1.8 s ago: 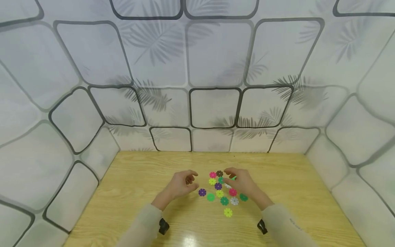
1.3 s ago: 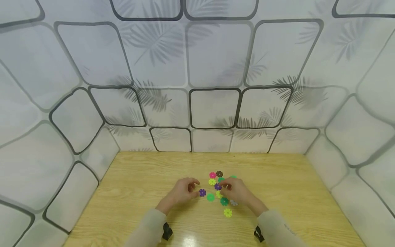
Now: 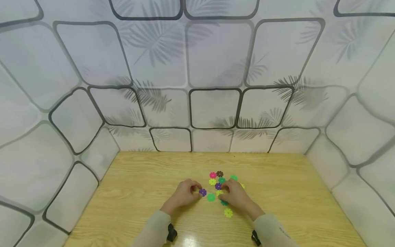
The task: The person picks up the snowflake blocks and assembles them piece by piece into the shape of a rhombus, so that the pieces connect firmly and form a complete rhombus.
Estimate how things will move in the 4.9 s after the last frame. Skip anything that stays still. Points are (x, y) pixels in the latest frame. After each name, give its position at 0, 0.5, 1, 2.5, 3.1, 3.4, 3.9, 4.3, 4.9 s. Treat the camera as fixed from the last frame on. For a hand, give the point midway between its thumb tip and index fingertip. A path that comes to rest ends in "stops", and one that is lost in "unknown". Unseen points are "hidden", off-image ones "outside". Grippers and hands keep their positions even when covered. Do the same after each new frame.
purple snowflake block: (203, 193) (203, 193) (203, 191) (204, 175) stops
yellow snowflake block: (219, 193) (218, 194) (218, 193) (216, 173) (213, 173) stops
left hand: (202, 193) (201, 193) (201, 192) (203, 171) (203, 171) (204, 171) (206, 173) stops
right hand: (219, 193) (218, 193) (218, 193) (217, 173) (214, 173) stops

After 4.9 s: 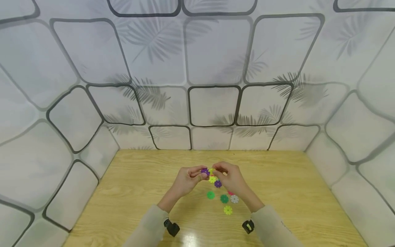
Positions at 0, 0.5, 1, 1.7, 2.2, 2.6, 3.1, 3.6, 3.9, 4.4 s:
right hand: (212, 170) (211, 171) (211, 172) (216, 178) (217, 182) (217, 182) (217, 183) (217, 185) (218, 184) (220, 181)

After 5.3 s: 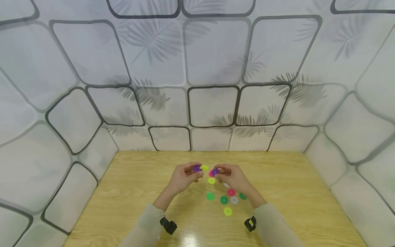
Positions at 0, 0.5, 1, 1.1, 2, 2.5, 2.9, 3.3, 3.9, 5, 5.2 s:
purple snowflake block: (215, 172) (214, 168) (213, 168) (213, 168) (213, 169) (210, 170) (210, 171) (209, 172) stops
right hand: (215, 171) (215, 167) (213, 166) (213, 166) (212, 167) (209, 169) (211, 172) (212, 170) (225, 172) (228, 181) (228, 181)

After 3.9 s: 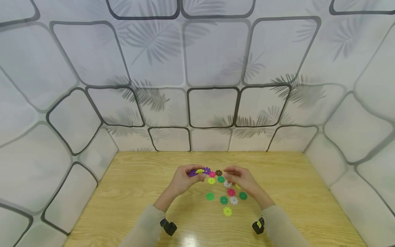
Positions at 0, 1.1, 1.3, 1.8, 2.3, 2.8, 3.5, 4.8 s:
white snowflake block: (228, 185) (228, 185) (228, 185) (227, 184) (227, 184) (227, 182) (226, 177) (220, 170)
right hand: (225, 173) (228, 182) (228, 182) (226, 183) (226, 183) (226, 183) (228, 177) (219, 169)

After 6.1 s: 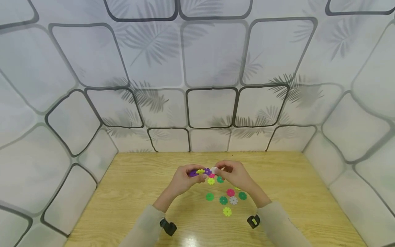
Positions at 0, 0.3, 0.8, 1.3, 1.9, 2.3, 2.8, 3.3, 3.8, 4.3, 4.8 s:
yellow snowflake block: (201, 172) (201, 172) (201, 172) (200, 173) (198, 174) (198, 175) (196, 175) (195, 174) stops
purple snowflake block: (207, 172) (207, 172) (207, 172) (206, 173) (205, 173) (205, 174) (204, 172) (202, 170) (200, 168) stops
white snowflake block: (214, 170) (214, 170) (214, 170) (212, 171) (211, 172) (211, 172) (210, 172) (209, 171) (207, 168) stops
right hand: (214, 171) (214, 170) (212, 170) (212, 172) (211, 173) (212, 173) (215, 172) (224, 173) (231, 174) (237, 179) (240, 184)

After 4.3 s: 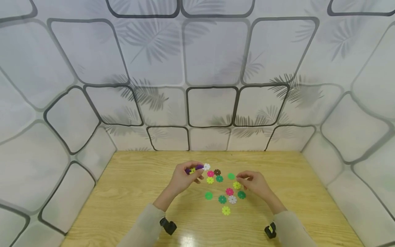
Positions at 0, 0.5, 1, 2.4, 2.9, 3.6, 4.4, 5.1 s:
dark green snowflake block: (241, 195) (241, 195) (241, 195) (241, 194) (241, 193) (242, 186) (235, 176) (228, 171)
right hand: (236, 178) (239, 184) (240, 186) (239, 193) (239, 193) (242, 186) (235, 176) (229, 172)

